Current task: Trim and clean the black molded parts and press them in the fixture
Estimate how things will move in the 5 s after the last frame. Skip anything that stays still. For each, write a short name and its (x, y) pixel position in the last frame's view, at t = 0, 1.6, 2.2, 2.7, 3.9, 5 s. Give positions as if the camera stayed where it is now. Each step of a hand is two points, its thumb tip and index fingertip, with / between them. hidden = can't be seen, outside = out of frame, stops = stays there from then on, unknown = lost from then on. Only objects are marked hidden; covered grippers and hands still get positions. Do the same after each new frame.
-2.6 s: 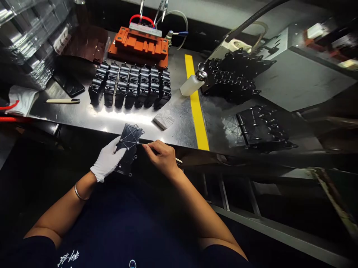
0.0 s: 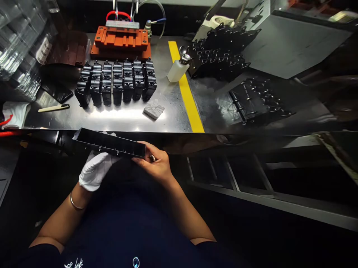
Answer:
black molded part with silver strip: (111, 144) (87, 140) (110, 143) (121, 167) (124, 174) (129, 162)
thin metal trimming tool: (152, 158) (141, 157) (138, 172) (156, 138) (152, 148) (165, 157)
left hand: (108, 150)/(109, 141) (106, 144)/(88, 127) (111, 138)/(110, 136) (125, 169)/(128, 155) (127, 172)/(129, 163) (130, 176)/(123, 152)
right hand: (131, 159)/(134, 144) (136, 156)/(132, 153) (135, 173)/(129, 171) (149, 137)/(146, 137) (144, 147)/(138, 147) (140, 172)/(158, 169)

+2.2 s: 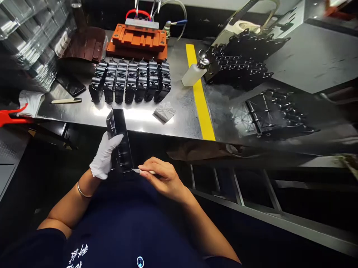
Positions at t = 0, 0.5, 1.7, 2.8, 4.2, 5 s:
black molded part with silver strip: (120, 141) (129, 165) (130, 172) (136, 161) (134, 169) (132, 168)
thin metal trimming tool: (146, 172) (167, 141) (162, 150) (175, 161) (166, 172) (162, 164)
left hand: (122, 135)/(120, 134) (134, 167)/(136, 154) (135, 171)/(135, 163) (135, 175)/(130, 151) (126, 172)/(136, 164) (129, 171)/(134, 158)
right hand: (142, 173)/(137, 170) (160, 139)/(156, 138) (154, 148)/(147, 147) (148, 172)/(165, 172) (154, 175)/(171, 183) (144, 184)/(155, 169)

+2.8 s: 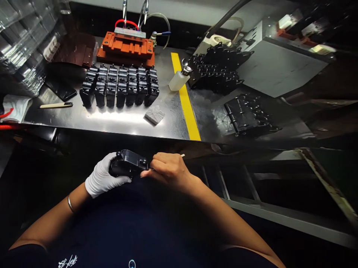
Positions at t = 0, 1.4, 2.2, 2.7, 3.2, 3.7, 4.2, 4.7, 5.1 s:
black molded part with silver strip: (129, 164) (127, 172) (125, 171) (125, 172) (125, 159) (114, 150) (118, 156) (117, 159) (118, 165)
thin metal trimming tool: (166, 162) (157, 173) (153, 165) (154, 166) (142, 161) (144, 154) (145, 157) (148, 160) (146, 157)
left hand: (129, 178)/(123, 154) (119, 175)/(129, 167) (123, 174)/(127, 161) (124, 172)/(129, 162) (121, 165)/(121, 146) (114, 150)/(117, 144) (116, 156)/(121, 151) (116, 160)/(121, 156) (120, 166)/(125, 159)
right hand: (140, 174)/(157, 172) (146, 177)/(162, 183) (137, 186)/(147, 170) (136, 181)/(149, 172) (130, 167)/(142, 169) (144, 149)/(133, 154) (138, 156)/(136, 156) (143, 158)/(141, 160) (141, 157)/(138, 161)

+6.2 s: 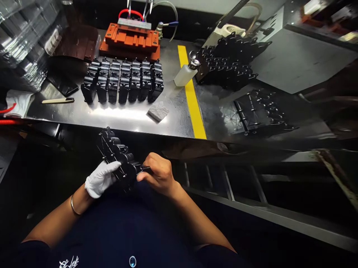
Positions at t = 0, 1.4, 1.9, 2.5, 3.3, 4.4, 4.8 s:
thin metal trimming tool: (148, 168) (155, 161) (149, 176) (147, 164) (162, 153) (143, 157) (145, 162)
left hand: (121, 161)/(125, 152) (120, 154)/(126, 150) (124, 168)/(129, 159) (121, 161)/(127, 152) (118, 160)/(125, 155) (118, 157)/(121, 155) (116, 157)/(119, 154)
right hand: (137, 177)/(146, 173) (145, 155)/(144, 160) (136, 193)/(149, 181) (136, 176)/(145, 169) (143, 160)/(147, 163) (148, 152)/(140, 157) (142, 161)/(135, 161)

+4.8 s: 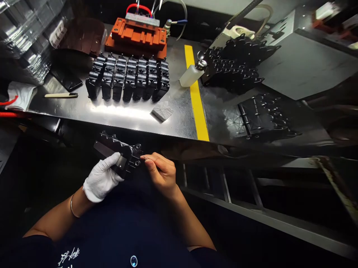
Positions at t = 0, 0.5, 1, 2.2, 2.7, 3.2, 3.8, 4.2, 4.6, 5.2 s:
black molded part with silver strip: (117, 153) (117, 155) (118, 154) (101, 148) (109, 151) (105, 150) (117, 156) (118, 156) (109, 149) (125, 155)
thin metal trimming tool: (149, 161) (150, 161) (149, 160) (147, 164) (155, 153) (159, 165) (165, 163) (166, 163) (169, 172) (149, 166)
left hand: (119, 155)/(122, 153) (121, 157)/(124, 154) (124, 157)/(125, 156) (123, 159)/(118, 147) (123, 156)/(120, 156) (123, 158)/(122, 159) (128, 160)/(130, 158) (129, 160)/(131, 158) (118, 151)/(122, 153) (119, 153)/(118, 158)
right hand: (146, 161)/(138, 160) (145, 161)/(138, 161) (145, 160)/(137, 158) (140, 161)/(139, 173) (149, 151)/(148, 149) (140, 161)/(140, 167) (142, 172)/(150, 175) (142, 171)/(151, 175) (145, 188)/(153, 190) (135, 166)/(133, 150)

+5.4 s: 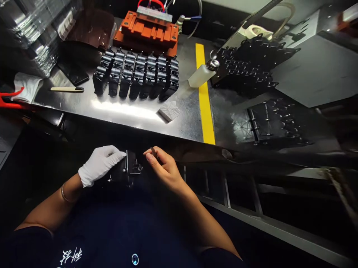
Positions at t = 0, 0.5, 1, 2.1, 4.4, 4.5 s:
black molded part with silver strip: (125, 168) (128, 181) (130, 178) (131, 178) (128, 167) (128, 167)
thin metal trimming tool: (154, 154) (152, 167) (149, 165) (152, 170) (163, 163) (163, 163)
left hand: (126, 150)/(118, 160) (137, 165)/(126, 173) (133, 159)/(124, 167) (133, 159)/(123, 167) (130, 149)/(131, 157) (131, 149)/(131, 157)
right hand: (148, 155)/(143, 156) (143, 167)/(139, 168) (146, 165)/(143, 175) (149, 171)/(148, 181) (152, 158)/(150, 163) (152, 158)/(151, 163)

